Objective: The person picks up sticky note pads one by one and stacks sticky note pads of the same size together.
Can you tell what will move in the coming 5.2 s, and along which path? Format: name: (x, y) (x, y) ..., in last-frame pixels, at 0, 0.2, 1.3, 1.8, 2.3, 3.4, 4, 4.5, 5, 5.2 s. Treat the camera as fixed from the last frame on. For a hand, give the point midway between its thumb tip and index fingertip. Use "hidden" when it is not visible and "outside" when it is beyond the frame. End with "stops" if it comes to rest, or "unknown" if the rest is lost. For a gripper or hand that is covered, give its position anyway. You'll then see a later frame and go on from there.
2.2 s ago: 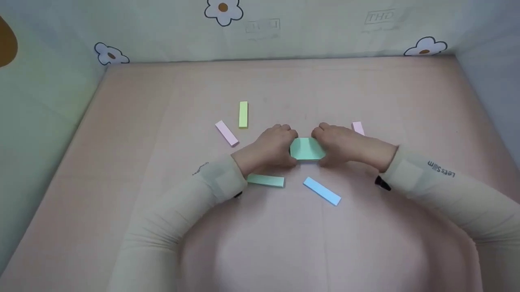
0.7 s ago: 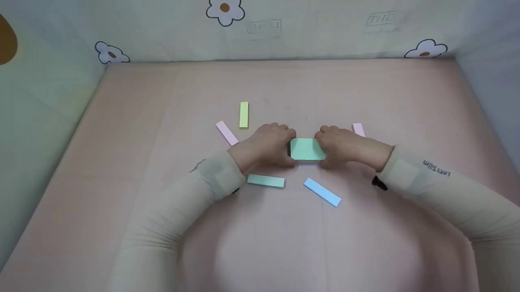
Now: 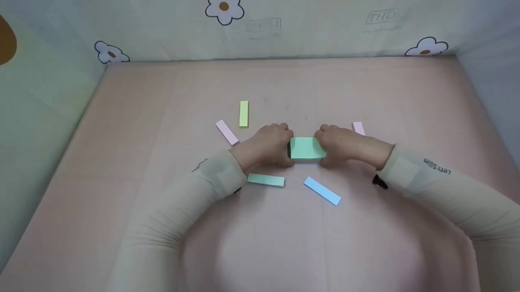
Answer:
narrow blue sticky note pad: (323, 191) (323, 191) (323, 191) (323, 191) (323, 191) (323, 191) (322, 191) (315, 179) (310, 175) (309, 175)
left hand: (288, 155) (288, 154) (282, 161) (283, 159) (282, 161) (251, 138) (252, 162) (259, 181) (256, 182) (255, 183)
right hand: (317, 154) (318, 154) (335, 160) (331, 159) (331, 160) (355, 147) (330, 192) (319, 182) (317, 176) (319, 177)

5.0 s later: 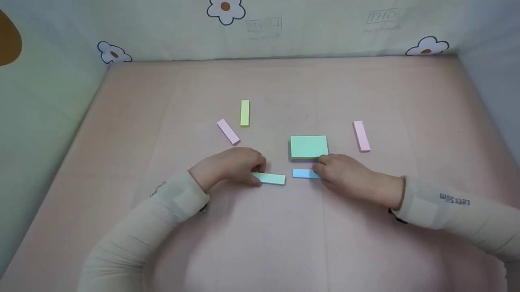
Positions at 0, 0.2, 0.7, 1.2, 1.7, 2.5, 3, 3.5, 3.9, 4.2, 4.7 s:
narrow mint green sticky note pad: (267, 178) (268, 178) (268, 176) (307, 168) (310, 171) stops
left hand: (257, 181) (256, 182) (259, 179) (292, 169) (287, 171) (285, 169) (287, 172) stops
right hand: (318, 175) (320, 175) (320, 173) (311, 171) (318, 173) (326, 176) (327, 176) (327, 175) (327, 176) (328, 176) (334, 178)

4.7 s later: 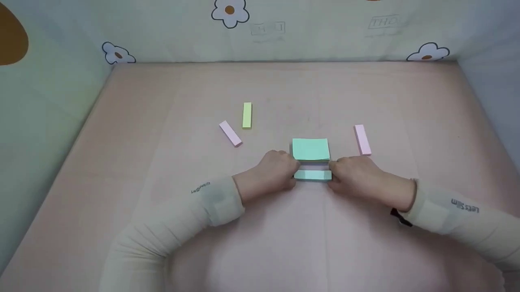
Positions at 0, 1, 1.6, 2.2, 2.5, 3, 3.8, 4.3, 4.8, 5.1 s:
narrow pink sticky note pad: (362, 140) (361, 138) (358, 140) (357, 140) (351, 139) (323, 164) (312, 172) stops
right hand: (335, 181) (360, 148) (357, 146) (355, 147) (350, 144) (324, 167) (313, 175) stops

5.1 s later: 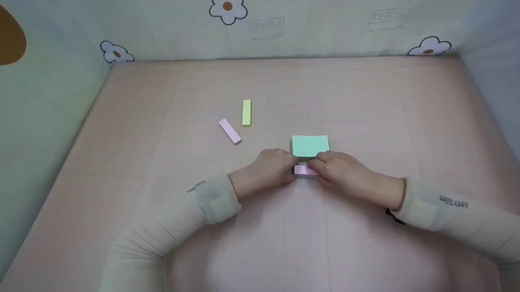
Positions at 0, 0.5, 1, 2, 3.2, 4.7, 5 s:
left hand: (291, 173) (292, 173) (291, 173) (283, 169) (284, 142) (298, 150) (297, 149)
right hand: (313, 172) (321, 172) (320, 173) (326, 172) (318, 148) (312, 147) (312, 148)

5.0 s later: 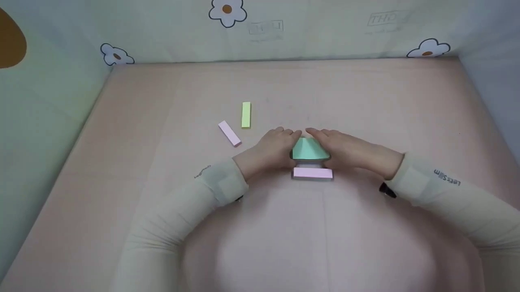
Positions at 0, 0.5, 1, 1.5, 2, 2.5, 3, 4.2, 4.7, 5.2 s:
narrow pink sticky note pad: (230, 134) (230, 134) (230, 134) (230, 134) (233, 137) (233, 137) (233, 137) (245, 138) (307, 160) (319, 169)
left hand: (297, 151) (268, 139) (220, 133) (227, 135) (227, 138) (233, 139) (234, 138) (238, 141) (296, 164) (310, 172)
right hand: (311, 150) (337, 142) (363, 141) unknown

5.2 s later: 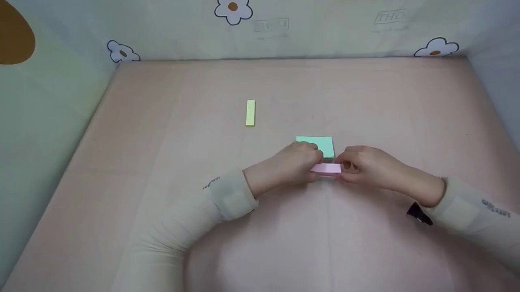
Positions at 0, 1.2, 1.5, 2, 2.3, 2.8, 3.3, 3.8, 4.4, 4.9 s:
left hand: (314, 171) (291, 172) (294, 173) (295, 173) (294, 173) (291, 173) (284, 178) (291, 176) stops
right hand: (334, 174) (334, 176) (333, 176) (332, 177) (333, 177) (334, 178) (337, 179) (338, 184) (338, 183) (335, 178)

